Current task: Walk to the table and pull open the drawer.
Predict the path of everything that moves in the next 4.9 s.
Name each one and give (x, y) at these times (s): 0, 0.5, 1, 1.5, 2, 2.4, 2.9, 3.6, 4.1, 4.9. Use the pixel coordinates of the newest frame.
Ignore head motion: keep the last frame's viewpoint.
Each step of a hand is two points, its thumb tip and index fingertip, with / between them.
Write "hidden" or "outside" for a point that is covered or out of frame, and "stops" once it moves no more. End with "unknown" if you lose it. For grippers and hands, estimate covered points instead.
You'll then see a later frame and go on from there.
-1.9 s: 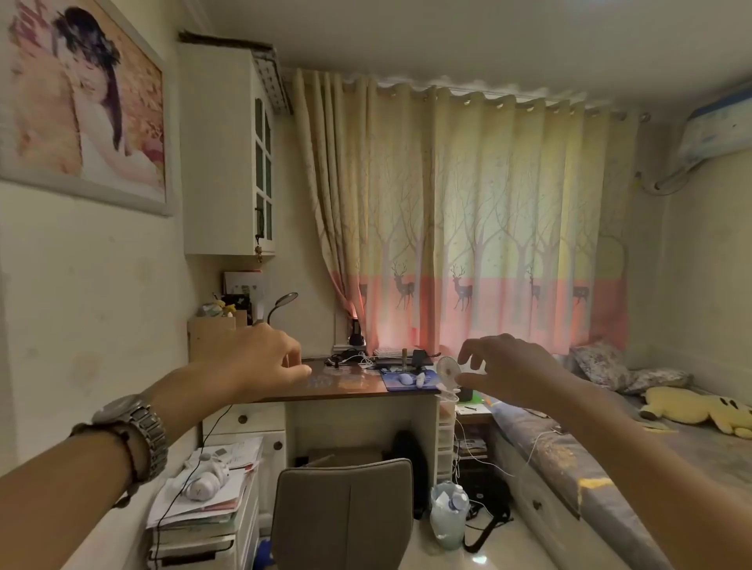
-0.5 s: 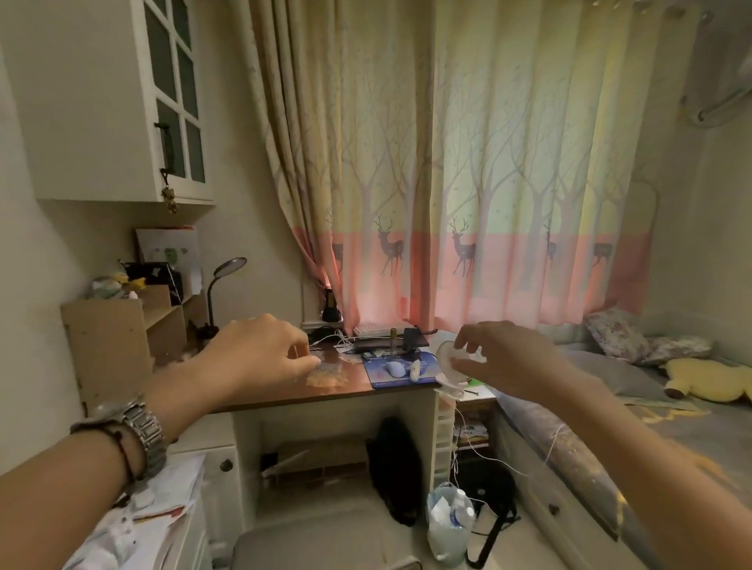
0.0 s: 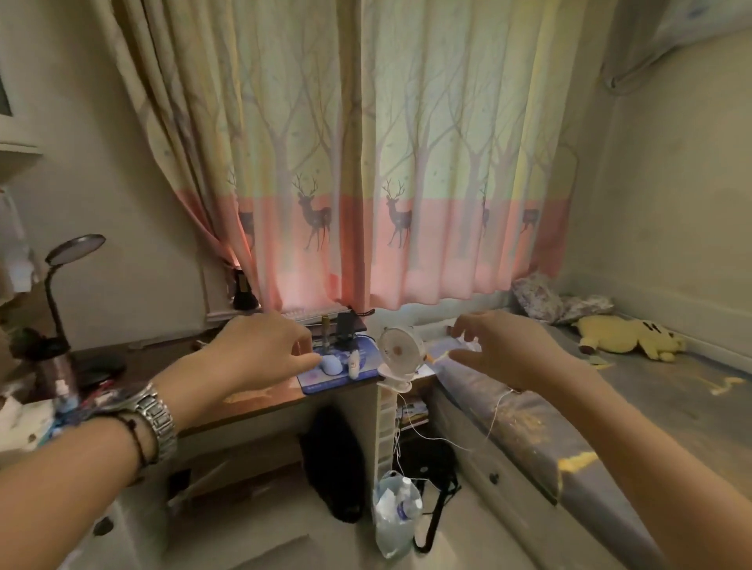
left hand: (328, 354)/(312, 353) (388, 325)/(374, 331) (362, 314)/(346, 319) (286, 292)/(274, 297) (264, 264)/(254, 270) (225, 272)/(216, 278) (173, 281)/(164, 284) (151, 364)/(144, 366) (71, 423)/(59, 428) (14, 517)/(4, 496)
right hand: (445, 346)/(448, 328) (459, 313)/(459, 307) (418, 302)/(414, 294) (337, 275)/(332, 268) (299, 251)/(294, 245) (266, 259)/(263, 255) (219, 272)/(220, 266) (184, 363)/(183, 354) (117, 416)/(112, 404) (61, 465)/(47, 463)

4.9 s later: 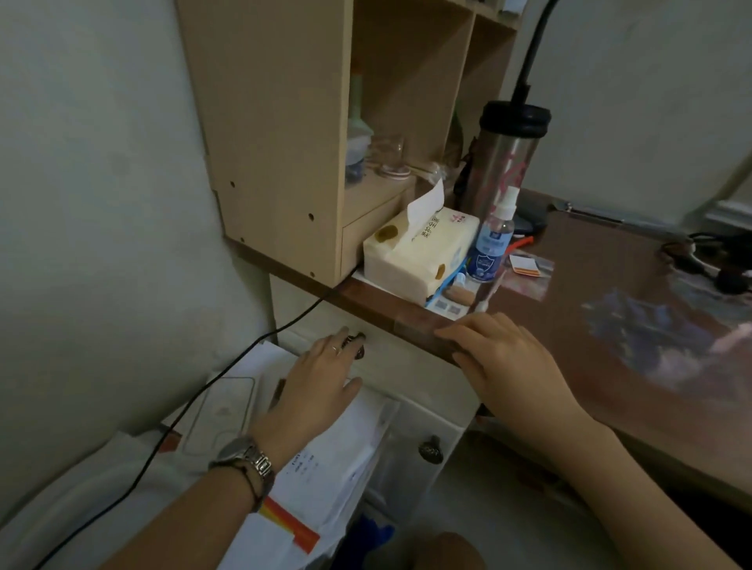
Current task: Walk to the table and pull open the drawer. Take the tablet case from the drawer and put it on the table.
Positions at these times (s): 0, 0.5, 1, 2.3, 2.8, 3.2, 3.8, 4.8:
white desk drawer: (374, 350) (371, 356) (344, 382) (248, 552) (242, 550) (237, 504) stops
black tablet case: hidden hidden hidden (356, 419) (356, 419) (356, 419) (348, 405) (344, 404)
left hand: (363, 374)/(364, 331) (349, 365)/(360, 346) (343, 386)/(336, 361) (300, 497)/(301, 473) (295, 507)/(292, 495) (307, 413)/(303, 375) (316, 427)/(321, 365) (319, 414)/(311, 363)
right hand: (454, 356)/(435, 333) (457, 353)/(437, 333) (454, 371)/(441, 342) (358, 569)/(354, 541) outside/(346, 551) (354, 437)/(353, 395) (373, 412)/(394, 350) (366, 428)/(393, 358)

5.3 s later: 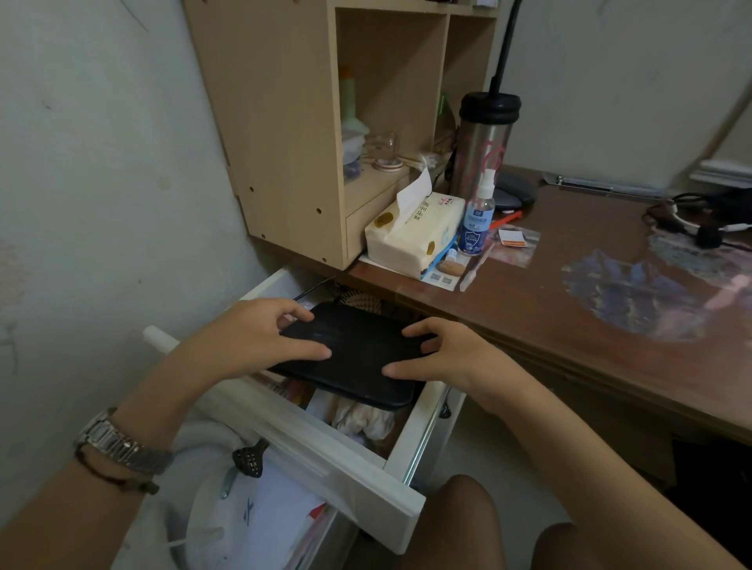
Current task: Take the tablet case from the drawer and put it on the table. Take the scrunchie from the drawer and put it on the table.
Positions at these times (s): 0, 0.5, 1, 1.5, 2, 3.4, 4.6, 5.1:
black tablet case: (356, 355) (431, 333) (679, 306) (743, 322) (716, 330) stops
cream floral scrunchie: (364, 418) (364, 418) (364, 418) (364, 418) (364, 418) (364, 418) (364, 418) (370, 403)
left hand: (332, 350)/(320, 317) (420, 339)/(399, 286) (700, 312)/(663, 261) outside/(711, 290) (735, 333)/(687, 302) (564, 295)/(539, 260) (351, 370)/(339, 359) (340, 373)/(330, 359)
right hand: (385, 368)/(395, 331) (487, 363)/(484, 295) outside outside outside (687, 295)/(694, 269) (395, 369)/(384, 345) (378, 370)/(391, 372)

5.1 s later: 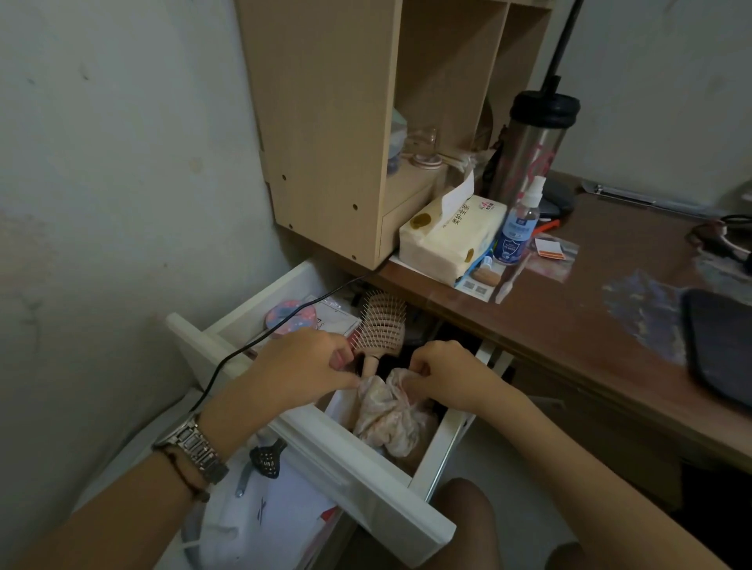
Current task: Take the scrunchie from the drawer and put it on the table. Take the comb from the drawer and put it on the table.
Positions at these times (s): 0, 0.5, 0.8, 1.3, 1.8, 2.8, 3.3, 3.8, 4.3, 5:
cream floral scrunchie: (392, 411) (417, 377) (487, 351) (679, 332) (679, 311) (655, 314) stops
left hand: (366, 379)/(354, 362) (375, 349)/(362, 335) (424, 330)/(412, 313) (615, 313)/(585, 288) (653, 306)/(623, 287) (602, 292)/(577, 273) (465, 312)/(449, 296) (379, 385)/(362, 376) (374, 390)/(362, 382) (379, 357)/(367, 341)
right hand: (402, 377)/(414, 380) (440, 340)/(441, 343) (519, 314)/(510, 318) (723, 305)/(724, 312) (716, 295)/(719, 299) (703, 288)/(706, 272) (566, 311)/(566, 281) (478, 333)/(479, 308) (454, 339)/(453, 312) (456, 343)/(452, 311)

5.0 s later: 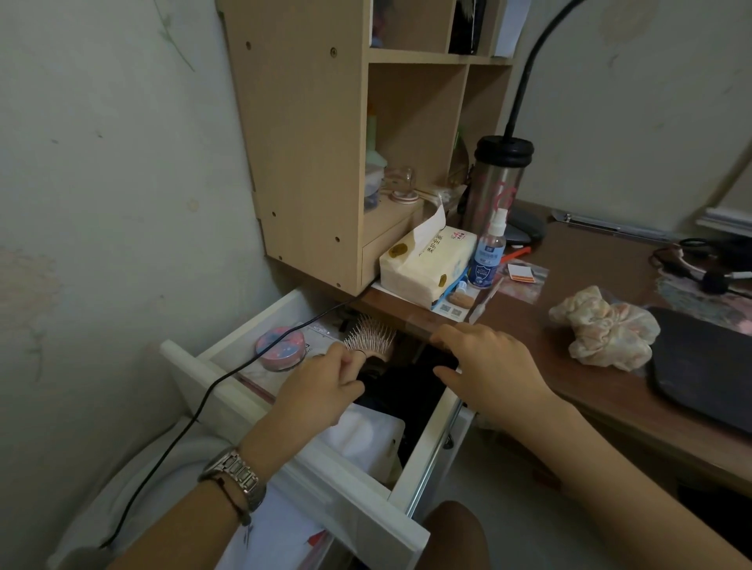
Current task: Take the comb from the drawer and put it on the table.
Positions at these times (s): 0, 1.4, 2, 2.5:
peach vented hairbrush (comb): (364, 349) (581, 311) outside outside
left hand: (360, 377)/(350, 362) (547, 374)/(569, 340) outside outside
right hand: (428, 360)/(426, 331) (704, 368)/(700, 330) outside outside

